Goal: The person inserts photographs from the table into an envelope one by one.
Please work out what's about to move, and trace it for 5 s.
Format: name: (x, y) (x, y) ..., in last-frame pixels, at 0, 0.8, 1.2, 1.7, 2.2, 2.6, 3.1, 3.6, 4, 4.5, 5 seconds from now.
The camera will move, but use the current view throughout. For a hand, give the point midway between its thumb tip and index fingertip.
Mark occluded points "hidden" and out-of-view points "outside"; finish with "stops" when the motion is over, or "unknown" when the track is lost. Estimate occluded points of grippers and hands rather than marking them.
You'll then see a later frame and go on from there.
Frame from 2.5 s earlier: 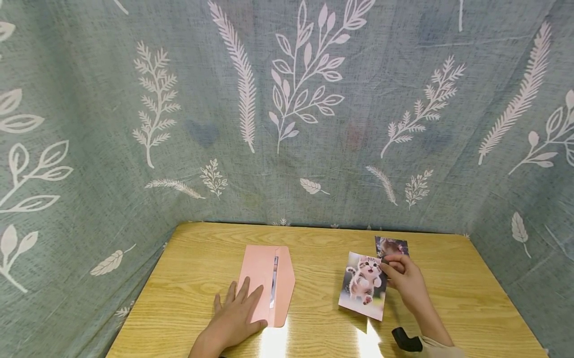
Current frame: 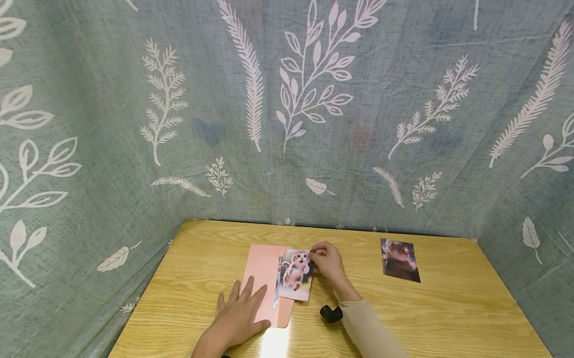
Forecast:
white kitten photograph: (296, 274) (288, 280) (287, 280) (288, 280) (288, 281) (288, 282) (286, 281) (283, 282) stops
right hand: (304, 253) (291, 257) (291, 257) (299, 264) (300, 268) (298, 267) (293, 267) (288, 267) (285, 268) (280, 268) (276, 269)

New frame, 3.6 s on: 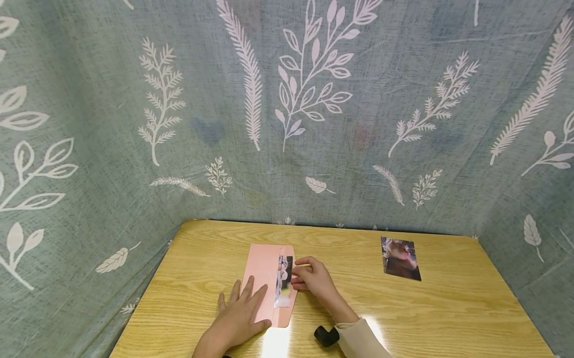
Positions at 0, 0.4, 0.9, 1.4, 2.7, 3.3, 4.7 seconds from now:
right hand: (288, 267) (285, 268) (280, 268) (276, 268) (282, 267) (310, 257) (390, 243)

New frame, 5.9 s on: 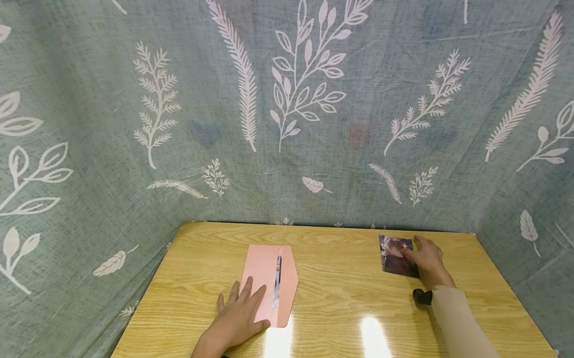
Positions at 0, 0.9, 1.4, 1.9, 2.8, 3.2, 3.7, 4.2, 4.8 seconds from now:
dark purple photograph: (397, 256) (397, 256) (397, 255) (394, 254) (366, 255) (353, 258) (336, 257) (319, 258) (305, 260)
right hand: (405, 244) (408, 247) (411, 241) (408, 238) (378, 236) (362, 236) (346, 237) (329, 238) (315, 240)

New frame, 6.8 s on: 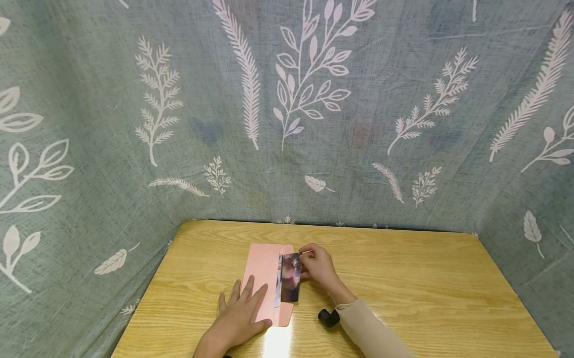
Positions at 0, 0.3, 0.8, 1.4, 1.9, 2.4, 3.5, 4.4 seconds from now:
right hand: (293, 255) (290, 257) (286, 257) (295, 262) (294, 266) (293, 266) (283, 266) (279, 266)

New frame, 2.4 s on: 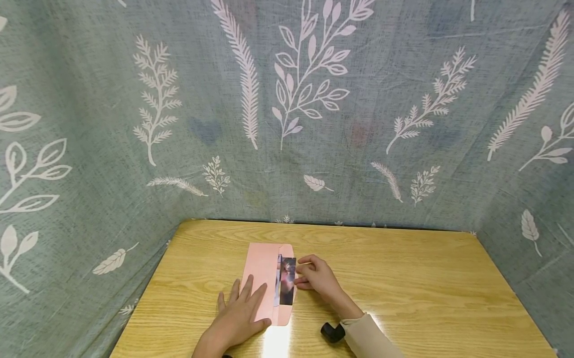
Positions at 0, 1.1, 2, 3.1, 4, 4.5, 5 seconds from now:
right hand: (292, 265) (282, 266) (278, 265) (274, 269) stops

